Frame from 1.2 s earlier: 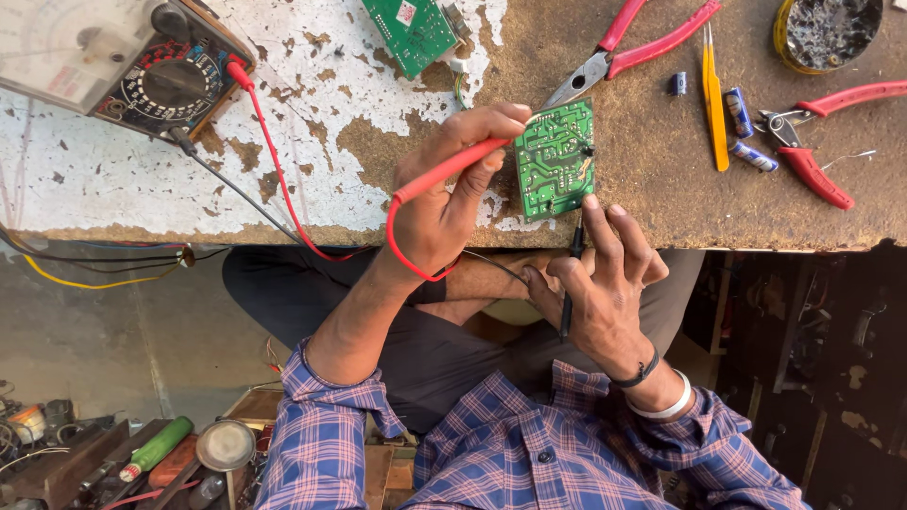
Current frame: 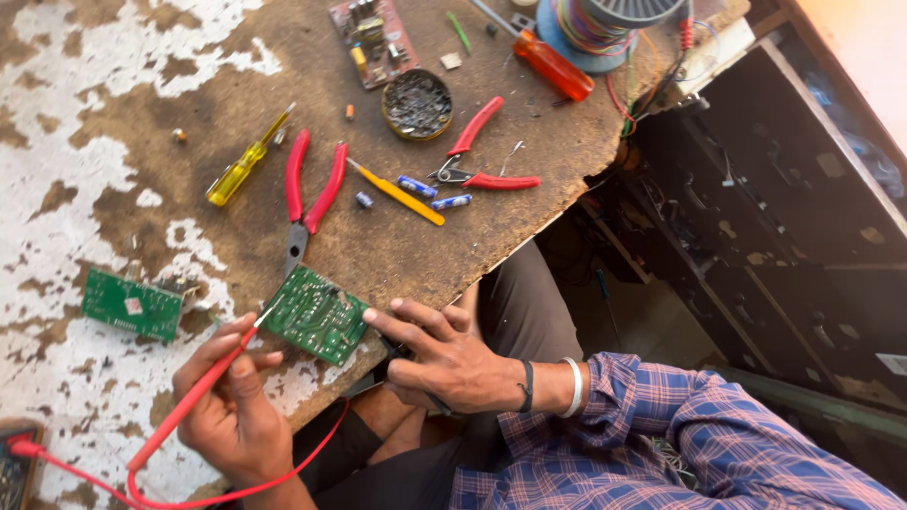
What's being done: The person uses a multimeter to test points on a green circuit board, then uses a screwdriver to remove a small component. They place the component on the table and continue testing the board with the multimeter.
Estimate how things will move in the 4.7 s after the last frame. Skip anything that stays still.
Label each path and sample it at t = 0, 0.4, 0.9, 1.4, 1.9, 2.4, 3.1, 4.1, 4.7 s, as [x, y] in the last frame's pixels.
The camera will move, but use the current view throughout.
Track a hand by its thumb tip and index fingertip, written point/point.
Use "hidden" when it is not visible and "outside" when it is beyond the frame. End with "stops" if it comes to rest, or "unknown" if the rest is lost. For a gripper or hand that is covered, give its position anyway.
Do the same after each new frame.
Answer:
right hand: [408, 391]/[405, 375] [403, 387]/[399, 375] [385, 394]/[396, 379] stops

